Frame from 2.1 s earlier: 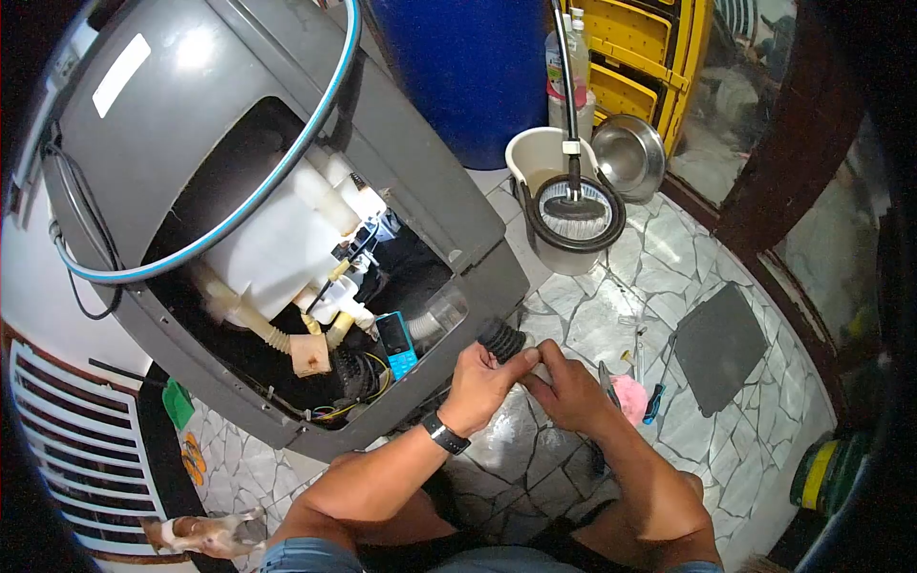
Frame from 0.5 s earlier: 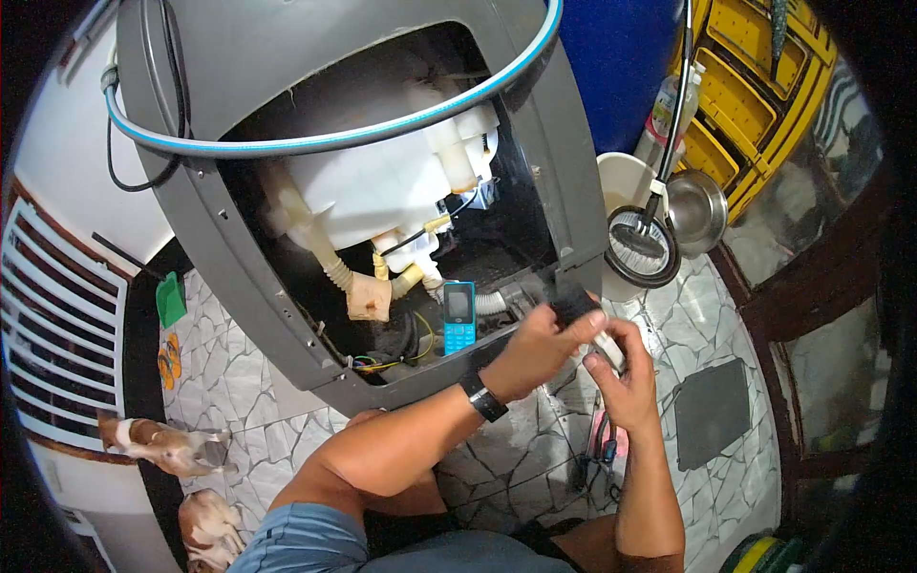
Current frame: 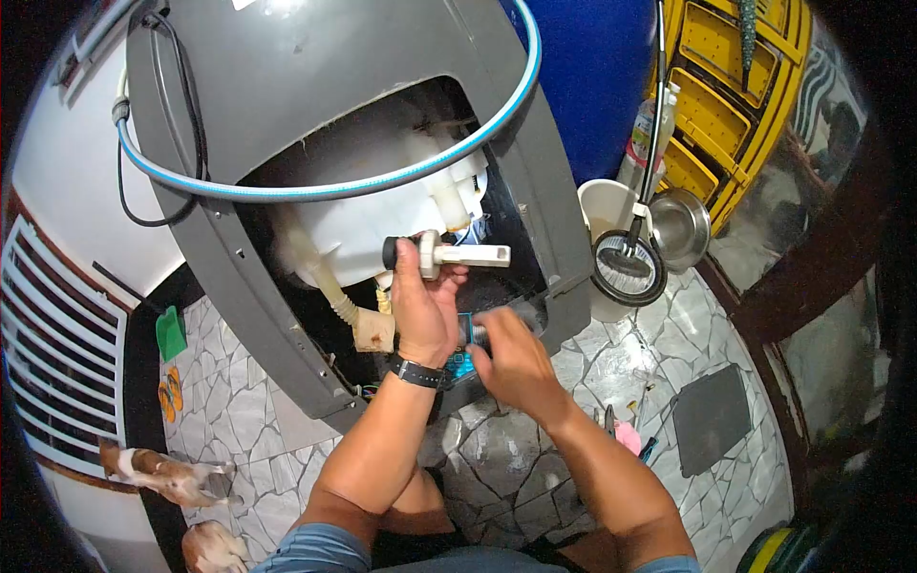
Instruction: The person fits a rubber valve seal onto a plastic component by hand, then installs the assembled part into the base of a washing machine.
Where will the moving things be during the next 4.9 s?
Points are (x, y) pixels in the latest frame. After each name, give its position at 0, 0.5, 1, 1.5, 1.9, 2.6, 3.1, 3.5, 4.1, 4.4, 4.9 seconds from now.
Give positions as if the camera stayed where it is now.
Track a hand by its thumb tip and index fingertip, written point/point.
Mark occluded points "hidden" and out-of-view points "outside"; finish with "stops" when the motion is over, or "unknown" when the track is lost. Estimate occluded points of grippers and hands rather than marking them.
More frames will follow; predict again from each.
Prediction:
black rubber valve seal on white plastic stem: (433, 255) (452, 254) (478, 272) (463, 274) (472, 282) (471, 305) (464, 316) (460, 314) stops
left hand: (397, 245)/(434, 239) (426, 248)/(447, 246) (441, 307)/(437, 299) (443, 308)/(435, 296) (450, 314)/(438, 292) (304, 315)/(256, 289) (303, 312)/(260, 290) (304, 313)/(259, 291) (307, 319)/(263, 298) (310, 324)/(269, 301) (310, 326)/(283, 309)
right hand: (479, 348)/(485, 323) (480, 281)/(472, 277) (483, 254)/(475, 264) (475, 255)/(467, 260) (480, 265)/(469, 270) (461, 321)/(485, 275) (456, 333)/(470, 284) (452, 334)/(468, 284) (450, 323)/(470, 280) stops

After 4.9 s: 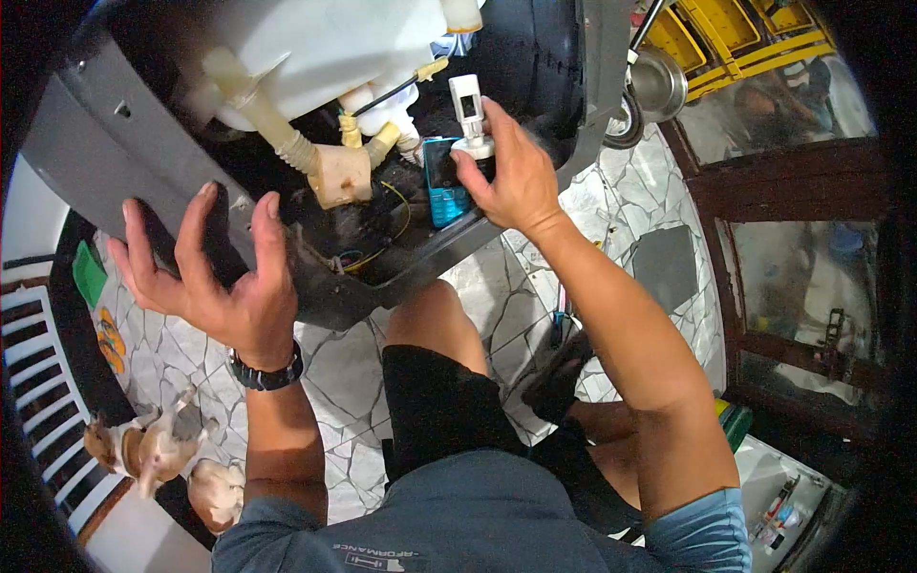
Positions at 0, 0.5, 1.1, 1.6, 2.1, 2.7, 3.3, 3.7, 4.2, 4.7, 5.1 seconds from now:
black rubber valve seal on white plastic stem: (471, 139) (470, 141) (485, 137) (497, 135) (467, 108) (470, 99) (462, 92) (464, 88) (463, 84) (461, 86) (485, 102)
left hand: (262, 197)/(212, 183) (269, 197)/(219, 188) (251, 192)/(195, 186) (249, 197)/(180, 175) (254, 193)/(187, 181) (494, 124)/(455, 121) (439, 85)/(444, 92) (432, 85)/(442, 92) (432, 91)/(440, 94) (434, 85)/(448, 88) (464, 91)/(462, 93)
right hand: (462, 156)/(491, 101) (460, 156)/(486, 105) (476, 158)/(514, 89) (488, 162)/(514, 89) (461, 117)/(476, 90) (474, 84)/(459, 86) (471, 63)/(461, 79) (461, 83)/(462, 76) (452, 101)/(459, 69) (458, 101)/(456, 74) (499, 124)/(486, 81)

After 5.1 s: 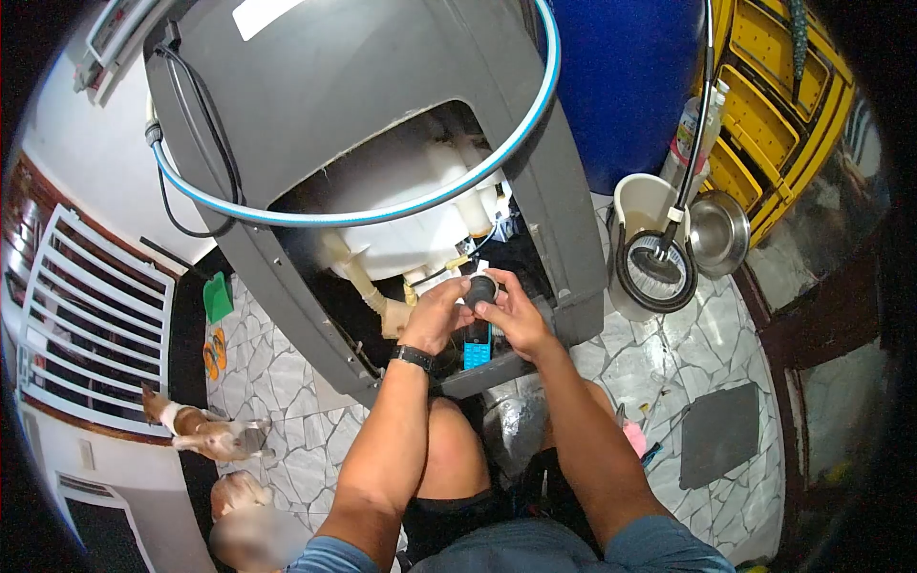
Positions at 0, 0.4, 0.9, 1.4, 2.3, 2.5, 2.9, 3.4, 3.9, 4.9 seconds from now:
left hand: (464, 282)/(471, 281) (471, 297)/(473, 286) (466, 302)/(472, 283) (460, 294)/(460, 279) (473, 305)/(465, 279) (472, 305)/(465, 280) (464, 306)/(465, 283) (472, 301)/(462, 272) (471, 291)/(466, 270) (480, 295)/(472, 273)
right hand: (479, 306)/(484, 274) (491, 322)/(490, 275) (494, 321)/(495, 276) (483, 314)/(484, 277) (479, 309)/(484, 281) (477, 309)/(485, 283) (469, 317)/(480, 291) (481, 308)/(493, 287) (479, 295)/(504, 277) (498, 306)/(505, 280)

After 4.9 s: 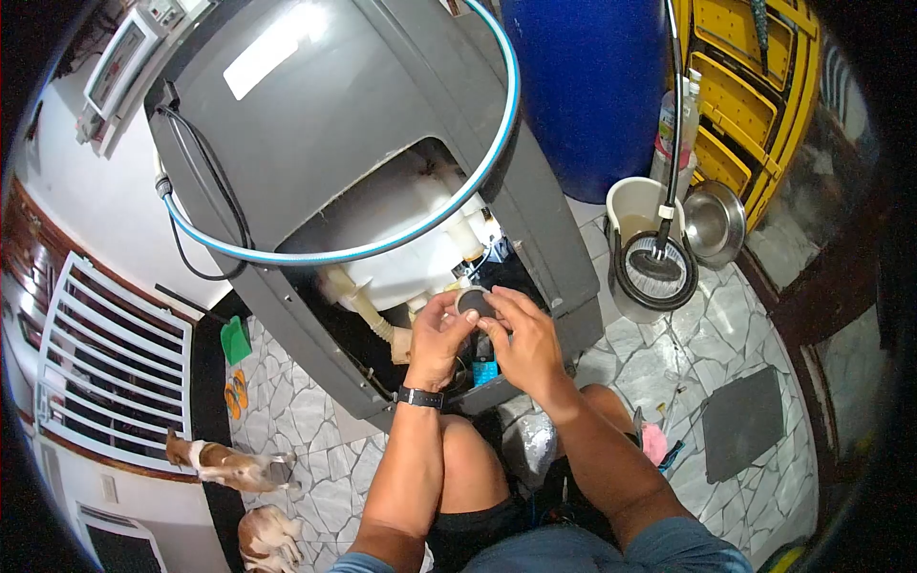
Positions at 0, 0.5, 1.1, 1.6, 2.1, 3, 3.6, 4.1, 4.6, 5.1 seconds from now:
black rubber valve seal on white plastic stem: (476, 304) (462, 304) (464, 308) (470, 309) (486, 299) (486, 288) (481, 281) (487, 272) stops
left hand: (472, 312)/(464, 293) (446, 303)/(464, 292) (458, 306)/(464, 297) (472, 324)/(466, 301) (467, 314)/(464, 309) (463, 301)/(472, 299) (483, 278)/(494, 269) stops
right hand: (488, 320)/(493, 296) (493, 315)/(490, 290) (472, 302)/(472, 303) (477, 316)/(475, 301) (482, 310)/(490, 295) (482, 291)/(494, 275) (467, 287)/(481, 264) (473, 279)/(487, 260) (482, 280)/(495, 264) (469, 280)/(485, 263)

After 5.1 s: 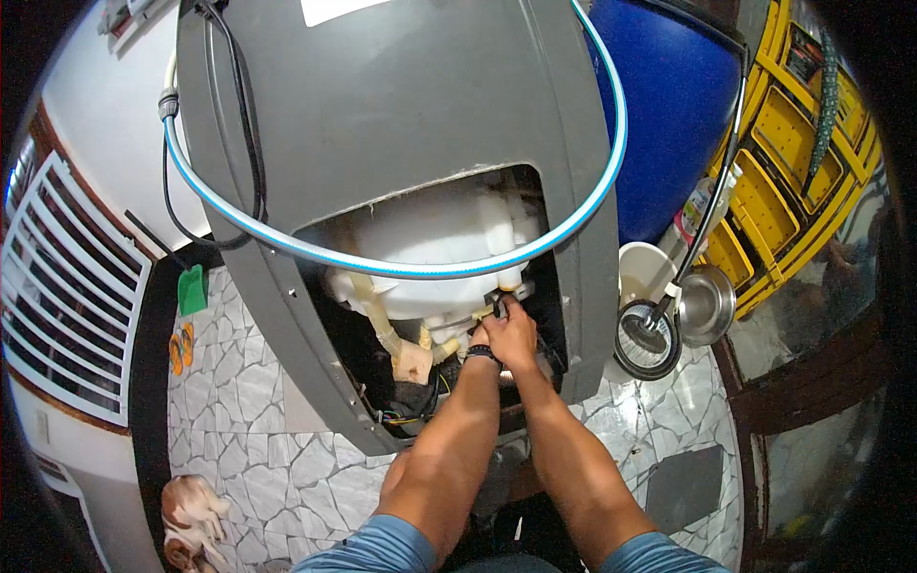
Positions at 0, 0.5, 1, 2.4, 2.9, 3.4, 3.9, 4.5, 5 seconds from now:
left hand: (489, 308)/(501, 302) (487, 306)/(499, 300) (486, 304)/(499, 298) (483, 302)/(500, 298) (471, 298)/(489, 290) (483, 307)/(498, 305) (481, 339)/(477, 320) (506, 337)/(503, 303) (504, 327)/(492, 302)
right hand: (487, 315)/(504, 299) (484, 320)/(495, 296) (483, 317)/(488, 296) (473, 329)/(478, 323) (504, 303)/(503, 297) (489, 305)/(495, 295) (492, 305)/(492, 293) (496, 296)/(486, 293) (510, 292)/(499, 290)

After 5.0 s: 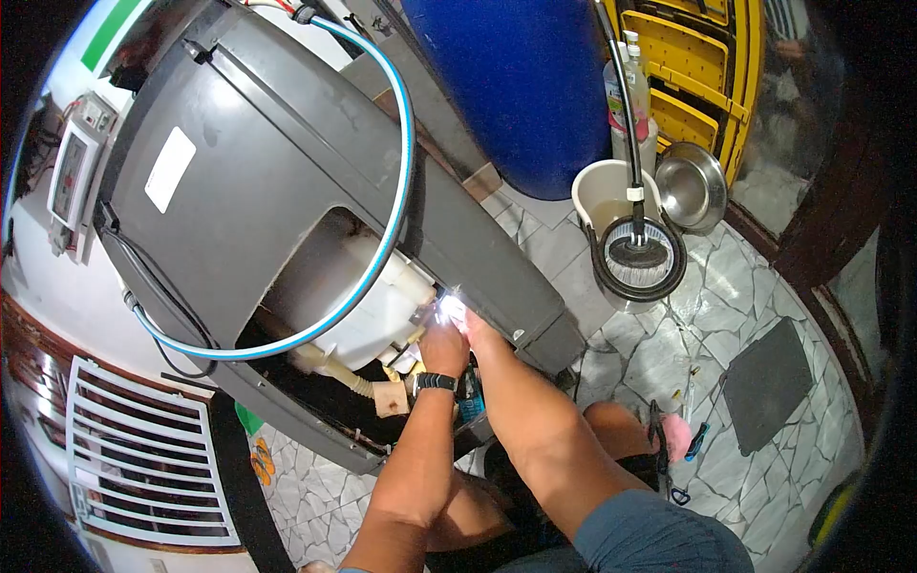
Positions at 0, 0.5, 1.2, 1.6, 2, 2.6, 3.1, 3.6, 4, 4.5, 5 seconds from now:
black rubber valve seal on white plastic stem: (450, 311) (448, 310) (460, 312) (450, 311) (452, 314) (442, 324) (445, 323) (450, 321) (448, 322) (450, 329) (442, 329)
left hand: (460, 329)/(441, 311) (453, 333)/(443, 314) (452, 336)/(441, 315) (452, 330)/(441, 311) (453, 339)/(443, 317) (456, 357)/(435, 330) (447, 344)/(432, 333) (443, 332)/(436, 327) (444, 327)/(436, 325) (444, 328)/(439, 324) (442, 337)/(439, 333)
right hand: (468, 289)/(460, 292) (459, 289)/(446, 295) (458, 305)/(454, 312) (445, 296)/(450, 301) (457, 298)/(449, 304) (444, 307)/(440, 309) (441, 301)/(439, 303) (458, 290)/(448, 302) (460, 292)/(449, 301) (456, 295)/(450, 307) (439, 305)/(435, 321)

